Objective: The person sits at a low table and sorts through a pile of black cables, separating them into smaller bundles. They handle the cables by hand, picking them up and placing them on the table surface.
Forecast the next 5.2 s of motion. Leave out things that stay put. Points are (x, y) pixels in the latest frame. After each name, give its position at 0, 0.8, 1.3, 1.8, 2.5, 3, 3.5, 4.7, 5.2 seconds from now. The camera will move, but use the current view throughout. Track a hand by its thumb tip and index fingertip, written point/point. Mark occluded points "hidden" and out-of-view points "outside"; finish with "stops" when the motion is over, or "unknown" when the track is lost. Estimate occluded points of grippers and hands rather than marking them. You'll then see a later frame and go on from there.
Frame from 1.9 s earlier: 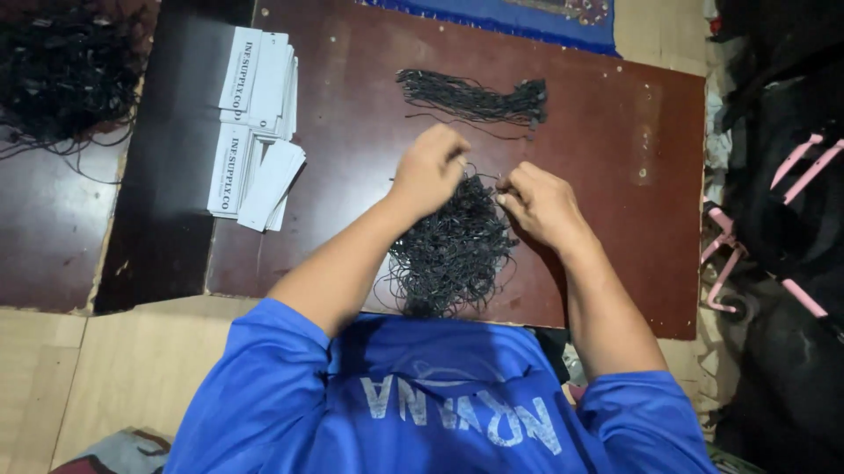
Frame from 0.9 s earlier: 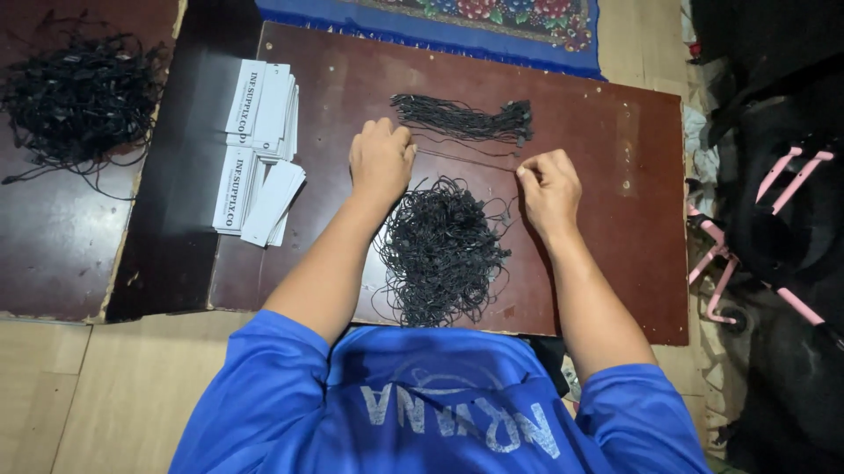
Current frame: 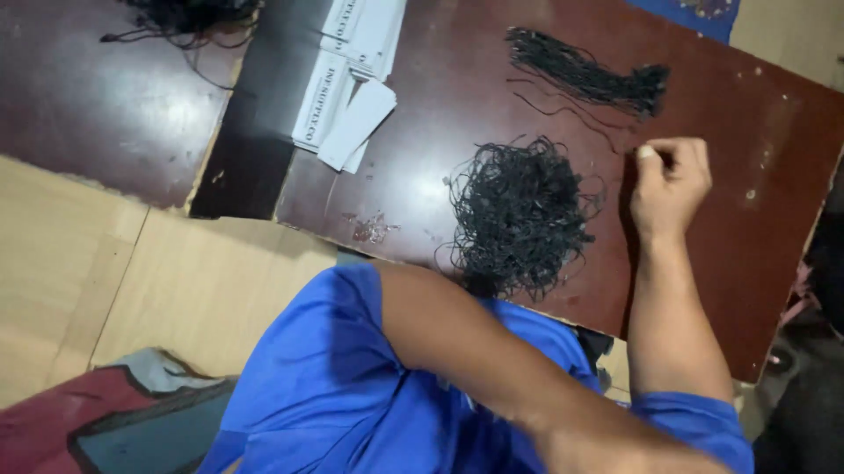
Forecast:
thin black cord: hidden (607, 201) (646, 149) (572, 127) (574, 137) (573, 139) (586, 119) hidden hidden
thin black cord: hidden hidden hidden hidden hidden hidden hidden (594, 178) (610, 185)
right hand: (652, 148)/(650, 150) (611, 220)/(618, 229) (689, 150)/(687, 141) (628, 156)/(626, 147) (634, 169)/(629, 158) (634, 169)/(632, 155) (627, 168)/(616, 157) (584, 208)/(598, 204) (619, 183)/(621, 192)

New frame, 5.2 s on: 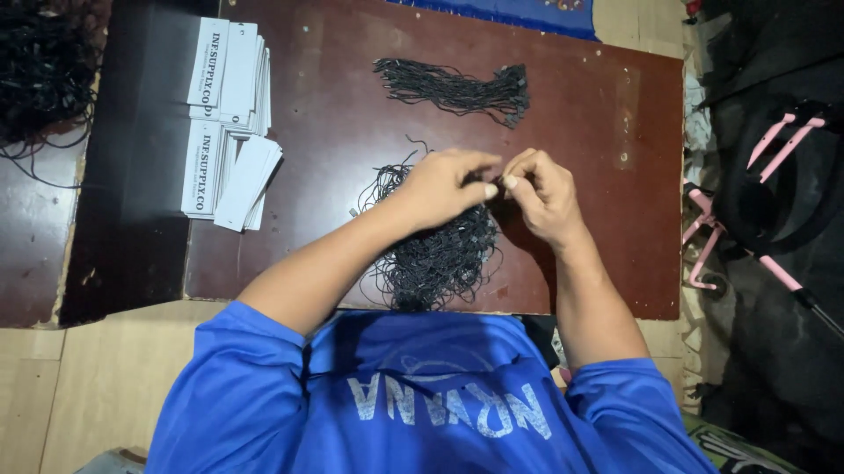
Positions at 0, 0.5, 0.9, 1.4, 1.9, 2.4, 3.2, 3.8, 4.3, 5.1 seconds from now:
thin black cord: (498, 182) (507, 165) (459, 133) (460, 135) (459, 131) (463, 119) (463, 119) hidden hidden hidden
thin black cord: hidden hidden hidden hidden hidden hidden (464, 167) (496, 156) (462, 131) (458, 126)
left hand: (491, 191)/(499, 165) (470, 185)/(477, 185) (404, 124)/(393, 123) (385, 120)/(383, 115) (405, 139)/(400, 129) (433, 148)/(433, 130) (455, 171)/(458, 157) (465, 176)/(469, 175) (403, 123)/(393, 122) (401, 140)/(402, 126)
right hand: (508, 177)/(513, 184) (546, 146)/(551, 153) (522, 142)/(520, 138) (532, 149)/(527, 138) (516, 159)/(515, 148) (509, 162)/(503, 149) (469, 174)/(476, 171) (529, 149)/(527, 152) (521, 139)/(525, 144) (517, 156)/(516, 141)

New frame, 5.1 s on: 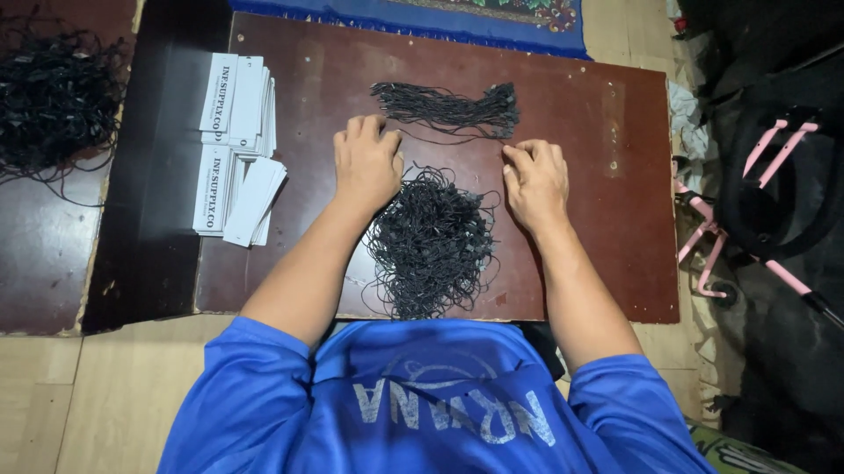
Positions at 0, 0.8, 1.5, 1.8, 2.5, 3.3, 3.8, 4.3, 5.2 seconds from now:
thin black cord: hidden hidden hidden hidden (476, 183) (481, 179) (476, 183) (470, 149) (450, 152)
left hand: (397, 157)/(397, 144) (427, 167)/(418, 131) (440, 170)/(437, 141) (433, 163)/(436, 142) (457, 251)/(471, 182) (454, 199)/(457, 160) (476, 200)/(479, 152) (420, 148)/(426, 151) (392, 143)/(381, 144)
right hand: (508, 168)/(507, 154) (486, 159)/(505, 126) (494, 162)/(503, 145) (492, 172)/(490, 164) (482, 180)/(487, 185) (496, 175)/(494, 172) (485, 183)/(482, 181) (527, 156)/(530, 151) (507, 157)/(510, 158)

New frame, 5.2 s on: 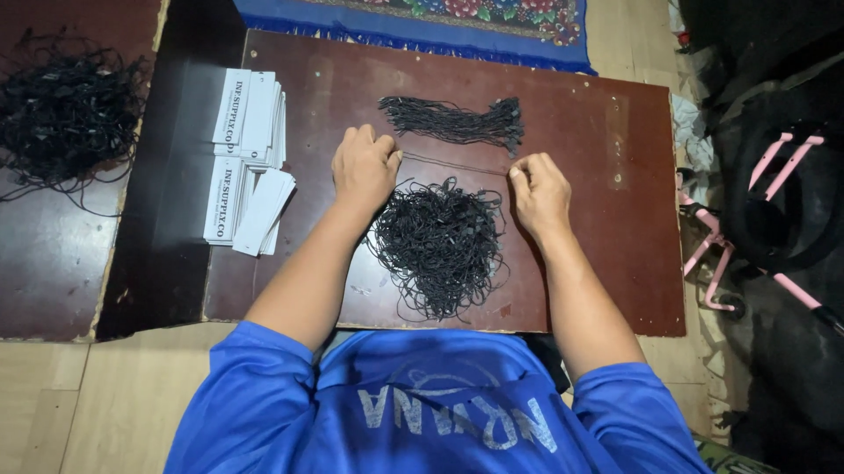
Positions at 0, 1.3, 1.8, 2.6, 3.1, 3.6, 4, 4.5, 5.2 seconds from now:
thin black cord: (455, 165) (457, 157) (458, 148) hidden hidden hidden hidden hidden hidden
thin black cord: hidden hidden hidden hidden hidden (487, 198) (477, 202) (476, 202) (470, 201)
left hand: (399, 156)/(388, 156) (397, 174)/(402, 161) (406, 173)/(403, 145) (449, 185)/(444, 156) (427, 169)/(434, 153) (465, 224)/(467, 193) (492, 219)/(499, 174) (473, 203)/(475, 205) (468, 201)/(470, 198)
right hand: (512, 170)/(515, 170) (520, 184)/(512, 181) (515, 181)/(516, 165) (486, 186)/(486, 161) (488, 197)/(485, 186) (490, 196)/(495, 195) (485, 201)/(486, 199) (485, 206)/(483, 201) (479, 210)/(480, 201)

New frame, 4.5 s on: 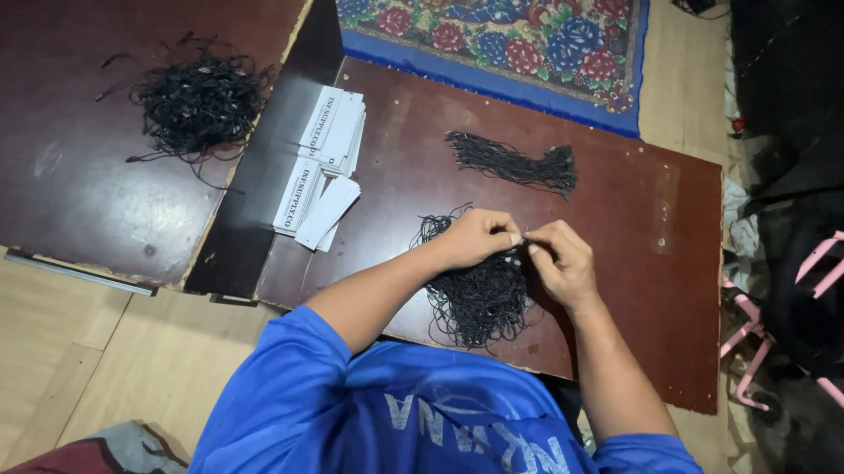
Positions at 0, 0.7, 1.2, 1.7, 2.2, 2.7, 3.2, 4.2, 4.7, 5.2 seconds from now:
thin black cord: (522, 238) (516, 237) (517, 232) (514, 232) (529, 240) (540, 204) (509, 197) (512, 188) stops
left hand: (519, 239)/(520, 242) (514, 236)/(517, 234) (503, 234)/(516, 224) (504, 232)/(518, 223) (523, 232)/(526, 202) (490, 200)/(493, 202) (460, 182)/(452, 180) (467, 199)/(466, 175) (474, 205)/(469, 178) (477, 204)/(470, 172)
right hand: (531, 244)/(529, 238) (522, 247)/(526, 239) (533, 237)/(533, 218) (534, 237)/(527, 232) (543, 236)/(540, 231) (592, 216)/(594, 214) (561, 216)/(563, 210) (557, 224)/(561, 212) stops

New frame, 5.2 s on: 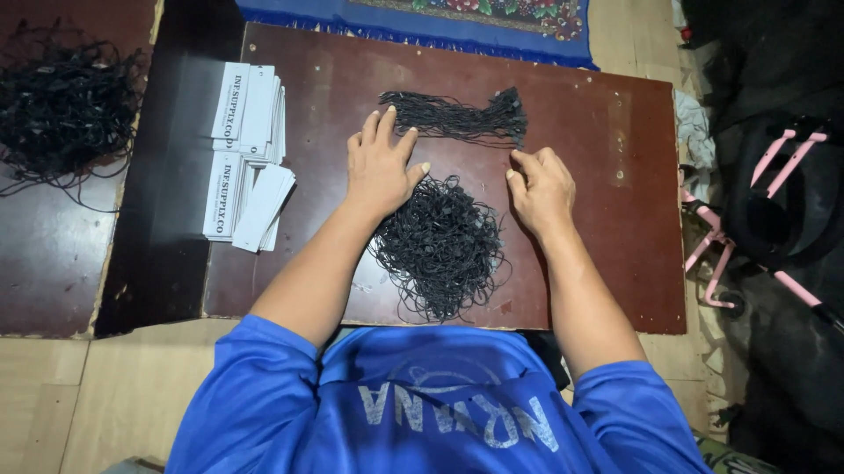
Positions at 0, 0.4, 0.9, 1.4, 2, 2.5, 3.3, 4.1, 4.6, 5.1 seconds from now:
left hand: (426, 167)/(413, 134) (427, 168)/(415, 134) (445, 157)/(427, 87) (443, 149)/(435, 99) (428, 127)/(418, 89) (421, 173)/(406, 150) (428, 188)/(414, 161) (421, 169)/(408, 144) (426, 173)/(424, 156) (442, 203)/(440, 206)
right hand: (510, 171)/(513, 156) (519, 166)/(520, 152) (500, 151)/(510, 96) (485, 156)/(485, 101) (508, 137)/(518, 89) (506, 199)/(519, 170) (509, 180)/(518, 159) (552, 227)/(557, 211) (635, 243)/(653, 225) (492, 211)/(492, 201)

